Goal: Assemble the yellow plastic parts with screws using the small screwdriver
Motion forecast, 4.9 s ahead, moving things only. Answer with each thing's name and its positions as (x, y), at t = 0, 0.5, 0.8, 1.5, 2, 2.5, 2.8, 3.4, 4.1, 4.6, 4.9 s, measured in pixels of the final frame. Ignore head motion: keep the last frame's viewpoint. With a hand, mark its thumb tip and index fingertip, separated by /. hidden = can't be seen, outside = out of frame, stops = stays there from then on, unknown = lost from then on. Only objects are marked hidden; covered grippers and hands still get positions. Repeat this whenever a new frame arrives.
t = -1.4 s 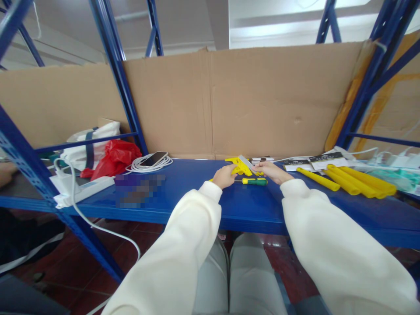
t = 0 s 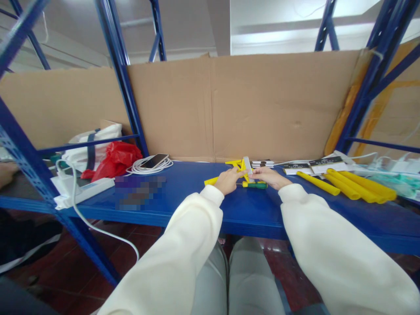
yellow plastic clamp plate: (259, 174) (259, 174) (259, 174) (259, 174) (259, 174) (260, 173) (262, 167) (266, 164) (251, 170) (246, 173) (246, 173)
left hand: (233, 180)/(247, 172) (240, 178)/(248, 173) (240, 178)/(248, 172) (237, 178)/(244, 172) (237, 179)/(244, 173) (238, 179)/(245, 174) (238, 179)/(244, 173) (238, 179)/(245, 172) (240, 181)/(242, 164) stops
right hand: (244, 177)/(251, 177) (246, 180)/(251, 178) (246, 179)/(251, 178) (263, 175)/(261, 177) (263, 175)/(261, 176) (263, 175)/(262, 173) (266, 166)/(265, 167) (266, 160)/(268, 161) (246, 167)/(250, 168) (242, 169)/(249, 172) (241, 169)/(249, 173)

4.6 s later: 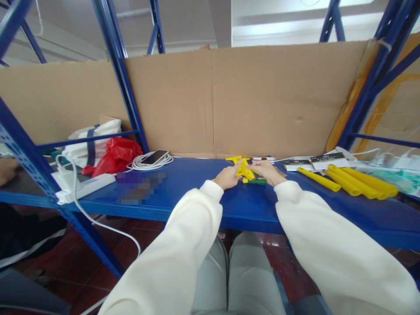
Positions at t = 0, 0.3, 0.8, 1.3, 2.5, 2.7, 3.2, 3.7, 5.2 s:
left hand: (241, 177)/(243, 158) (241, 177)/(242, 158) (241, 176)/(242, 157) (240, 175)/(248, 164) (241, 179)/(247, 173) (242, 179)/(250, 174) (243, 178)/(251, 175) (243, 178)/(251, 175) (235, 170)/(239, 159)
right hand: (243, 165)/(249, 169) (241, 166)/(249, 169) (243, 167)/(250, 168) (265, 168)/(262, 167) unknown

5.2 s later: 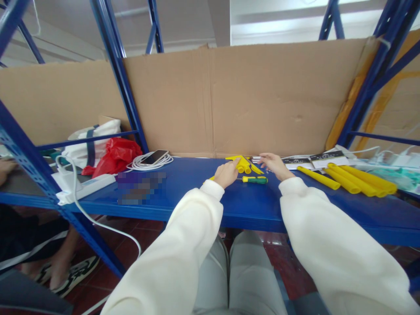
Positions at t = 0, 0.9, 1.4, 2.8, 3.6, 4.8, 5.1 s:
yellow T-shaped scraper handle: (236, 169) (226, 182) stops
yellow plastic clamp plate: (243, 164) (233, 164) (233, 164) (237, 164) (239, 164) (232, 163) (230, 162)
left hand: (234, 169)/(239, 158) (234, 171)/(234, 168) (236, 173)/(236, 170) (240, 172)/(241, 170) (242, 173)/(242, 170) (236, 170)/(236, 166) (235, 169)/(234, 165)
right hand: (259, 160)/(256, 157) (274, 172)/(270, 172) (270, 172)/(267, 173) (246, 166)/(248, 162) (246, 168)/(247, 164) (253, 174)/(255, 168) (259, 184)/(258, 178)

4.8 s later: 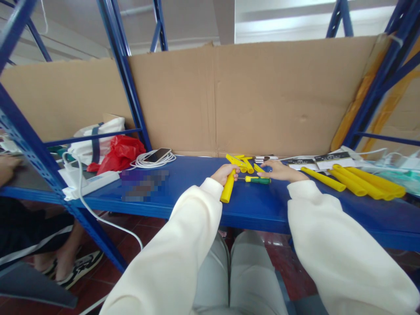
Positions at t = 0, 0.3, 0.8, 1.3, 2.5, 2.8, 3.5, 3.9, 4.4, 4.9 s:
green and yellow screwdriver: (256, 179) (256, 179) (260, 159) (261, 154) (261, 154) (259, 155) (253, 150) (254, 153) stops
right hand: (256, 173)/(258, 168) (262, 183)/(261, 178) (263, 152)/(268, 152) (266, 146)/(269, 148) (266, 147)/(268, 148) (265, 147)/(268, 150) (261, 136)/(262, 144) (262, 140)/(267, 144) (263, 142)/(264, 145) (264, 141)/(267, 145)

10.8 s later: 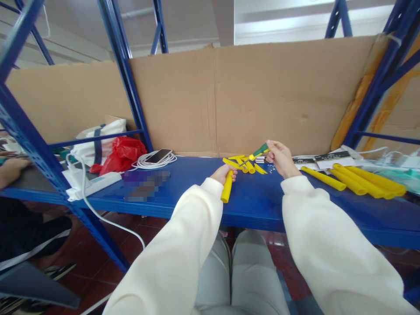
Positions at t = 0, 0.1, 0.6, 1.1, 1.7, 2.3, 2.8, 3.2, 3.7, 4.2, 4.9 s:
green and yellow screwdriver: (257, 153) (257, 152) (256, 151) (255, 151) (256, 152) (269, 166) (259, 176) (258, 176) (256, 177) stops
right hand: (265, 140)/(268, 144) (265, 139)/(267, 143) (264, 142)/(264, 139) (263, 142)/(266, 133) (261, 143)/(267, 144) (263, 146)/(265, 149) (244, 160)/(247, 164) (244, 161)/(246, 164) (243, 161)/(245, 166) (242, 162)/(243, 165) (249, 167)/(255, 165)

